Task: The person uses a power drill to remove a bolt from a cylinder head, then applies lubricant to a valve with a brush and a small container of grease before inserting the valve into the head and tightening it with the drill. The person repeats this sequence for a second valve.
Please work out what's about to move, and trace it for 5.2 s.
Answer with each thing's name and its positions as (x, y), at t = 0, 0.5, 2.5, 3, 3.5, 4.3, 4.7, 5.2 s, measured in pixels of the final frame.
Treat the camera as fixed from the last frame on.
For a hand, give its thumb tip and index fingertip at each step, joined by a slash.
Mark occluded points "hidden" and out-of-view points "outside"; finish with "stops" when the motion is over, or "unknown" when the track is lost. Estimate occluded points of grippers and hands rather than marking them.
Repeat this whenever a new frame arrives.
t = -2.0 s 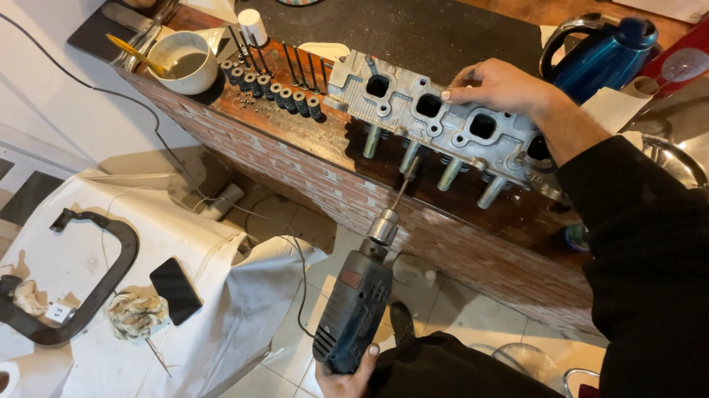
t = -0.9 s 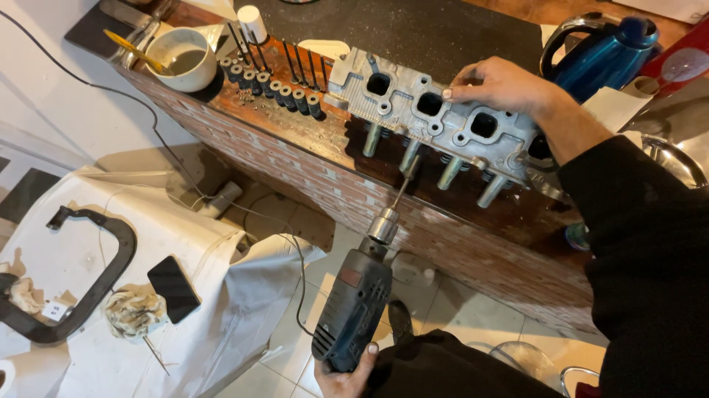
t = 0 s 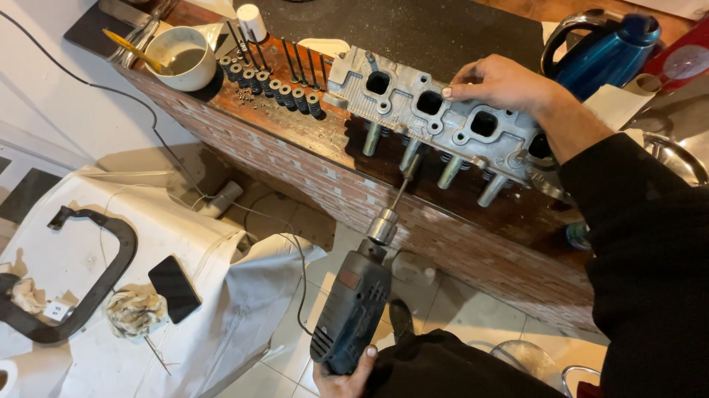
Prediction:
corded power drill: (353, 301) (354, 300) (117, 359) (128, 341) (90, 330) stops
left hand: (371, 353)/(341, 333) (372, 352)/(343, 333) (150, 368)/(148, 363) (146, 364)/(149, 369) unknown

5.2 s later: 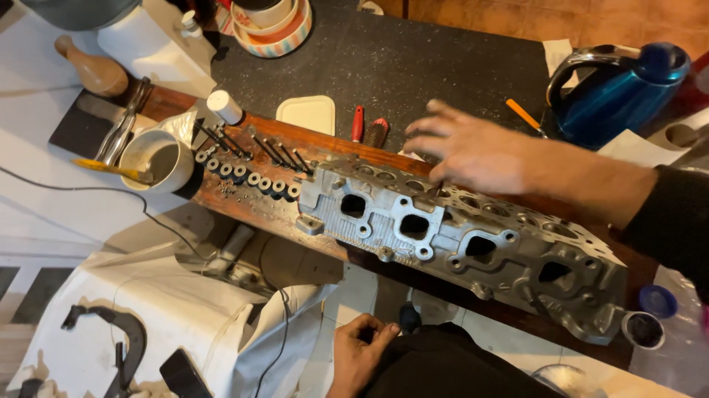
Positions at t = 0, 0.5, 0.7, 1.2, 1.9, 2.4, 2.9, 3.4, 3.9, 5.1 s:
yellow-handled brush: (113, 170) (113, 170) (113, 170) (113, 170) (113, 170) (119, 173) (102, 180) (92, 179) (116, 180) (108, 172)
dark metal engine valve: hidden hidden hidden (143, 154) (160, 153) (170, 154) (177, 157) stops
left hand: (395, 330)/(385, 339) (380, 349)/(370, 340) (305, 310)/(286, 285) (82, 144)/(74, 136) (130, 170)/(100, 162) (151, 177)/(148, 173) (124, 184)/(126, 182) (118, 184)/(120, 181) (146, 182)/(143, 180) (138, 175)/(138, 175)
right hand: (458, 178)/(436, 189) (463, 122)/(455, 117) (387, 144)/(381, 138) (157, 159)/(137, 131) (161, 153)/(158, 145) (170, 156)/(170, 150) (179, 160)/(177, 157) (178, 163)/(170, 160) (179, 163)/(169, 160) (180, 161)/(175, 160)

